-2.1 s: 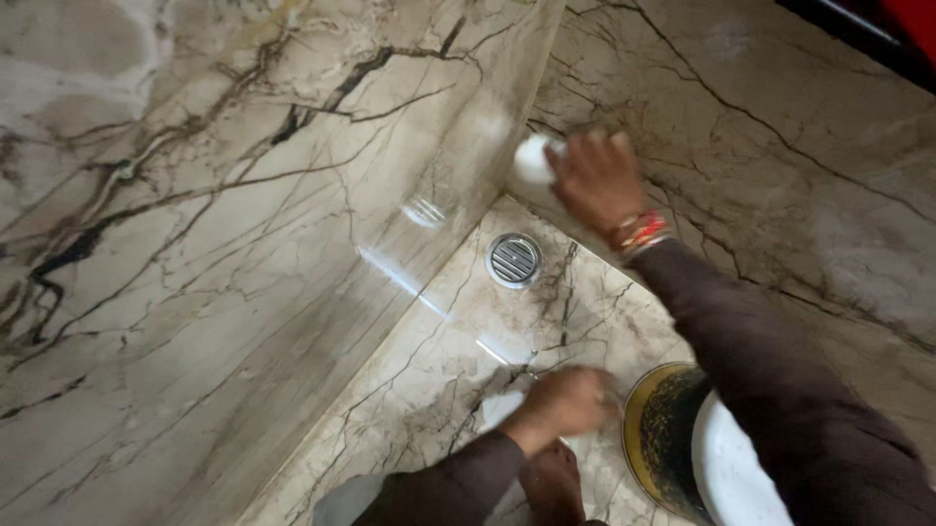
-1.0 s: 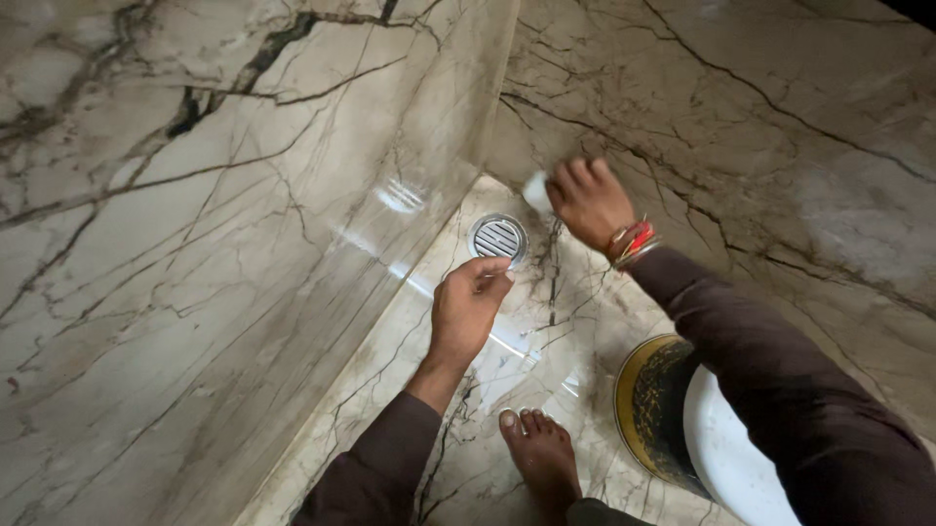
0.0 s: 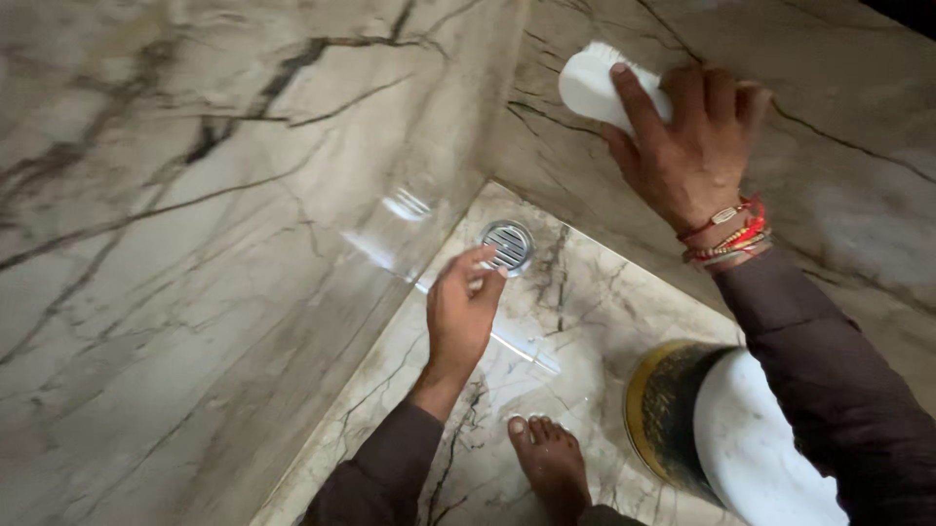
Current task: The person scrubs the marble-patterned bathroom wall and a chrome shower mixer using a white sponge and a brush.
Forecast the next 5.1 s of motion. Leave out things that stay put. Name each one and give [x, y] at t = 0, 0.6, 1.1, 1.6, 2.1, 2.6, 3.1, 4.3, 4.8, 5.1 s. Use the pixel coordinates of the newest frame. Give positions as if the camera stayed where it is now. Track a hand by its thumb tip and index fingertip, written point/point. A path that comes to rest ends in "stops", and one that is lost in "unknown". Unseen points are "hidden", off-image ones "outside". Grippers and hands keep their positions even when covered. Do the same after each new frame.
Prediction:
white scrub brush: [611, 88] [615, 98] [643, 77] [641, 57] [576, 85] [558, 130] [569, 186] [546, 210] [565, 233] [517, 238]
left hand: [501, 271]/[492, 247] [505, 251]/[494, 224] [507, 253]/[502, 232] [503, 256]/[497, 236] [501, 255]/[498, 237] [502, 253]/[498, 237] [503, 256]/[501, 240] [541, 220]/[544, 222] [582, 247]/[555, 235] [527, 253]/[506, 235]
right hand: [610, 149]/[613, 98] [624, 152]/[638, 110] [650, 147]/[671, 100] [631, 132]/[671, 77] [590, 145]/[596, 107] [576, 175]/[556, 144] [593, 208]/[573, 187] [586, 253]/[583, 217] [629, 361]/[638, 336] [621, 360]/[624, 340]

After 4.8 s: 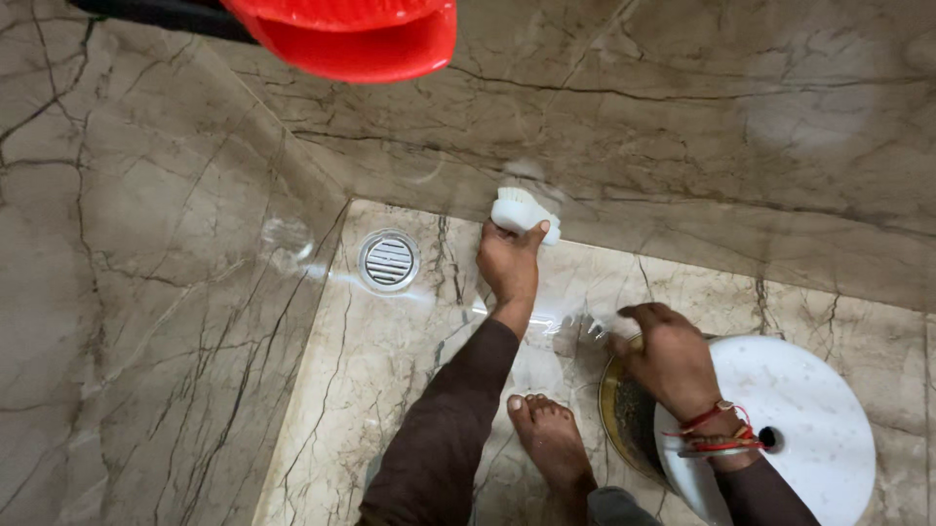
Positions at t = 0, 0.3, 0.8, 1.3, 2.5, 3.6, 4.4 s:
white scrub brush: [522, 215] [479, 232] [492, 203] [537, 164] [345, 139] [296, 167] hidden
left hand: [544, 224]/[514, 219] [495, 244]/[467, 232] [517, 220]/[476, 195] [542, 201]/[503, 143] [388, 148]/[323, 114] [318, 174]/[279, 163] [269, 115]/[248, 111]
right hand: [613, 341]/[621, 309] [592, 350]/[596, 324] [555, 334]/[557, 302] [560, 328]/[562, 294] [549, 360]/[545, 325] [534, 381]/[526, 349] [539, 370]/[531, 343]

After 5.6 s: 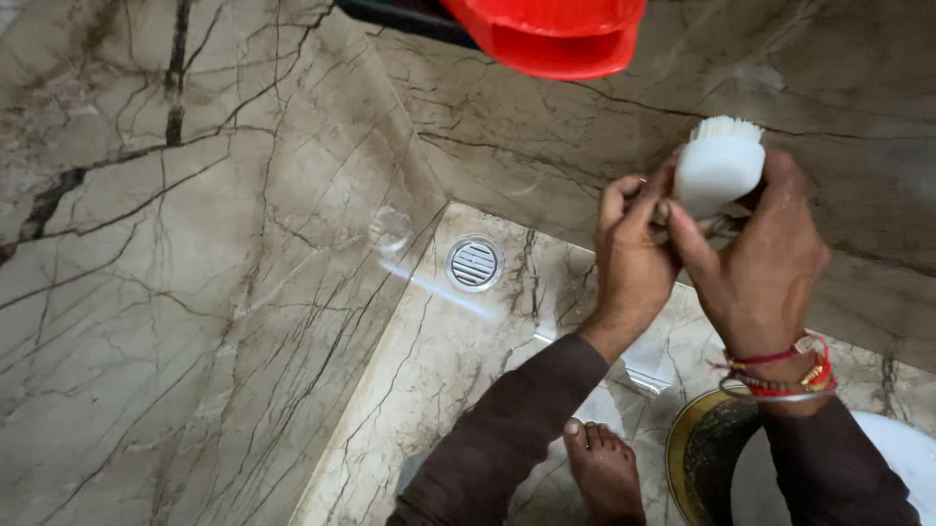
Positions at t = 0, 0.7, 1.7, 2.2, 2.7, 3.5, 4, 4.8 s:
white scrub brush: [718, 172] [697, 124] [612, 228] [629, 247] [634, 265] [676, 237] [877, 114] [728, 117]
left hand: [687, 215]/[671, 163] [669, 255]/[633, 191] [514, 269]/[516, 254] [523, 259]/[526, 244] [524, 259]/[528, 243] [490, 238]/[487, 220] [499, 251]/[501, 236] [584, 382]/[586, 352]
right hand: [666, 213]/[752, 163] [659, 193]/[724, 128] [648, 242]/[613, 212] [650, 256]/[625, 233] [649, 268]/[636, 248] [572, 435]/[576, 420] [565, 440]/[570, 424] [562, 452]/[572, 433]

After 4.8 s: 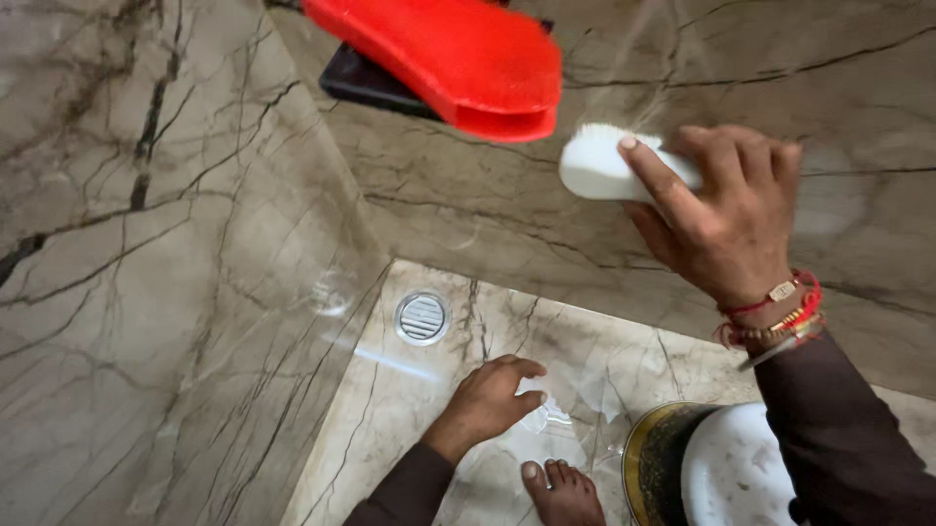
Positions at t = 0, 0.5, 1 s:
white scrub brush: [624, 165] [763, 26] outside
left hand: [542, 399]/[540, 372] [633, 361]/[631, 334] [630, 328]/[628, 314]
right hand: [529, 482]/[536, 461] [590, 430]/[595, 410] outside

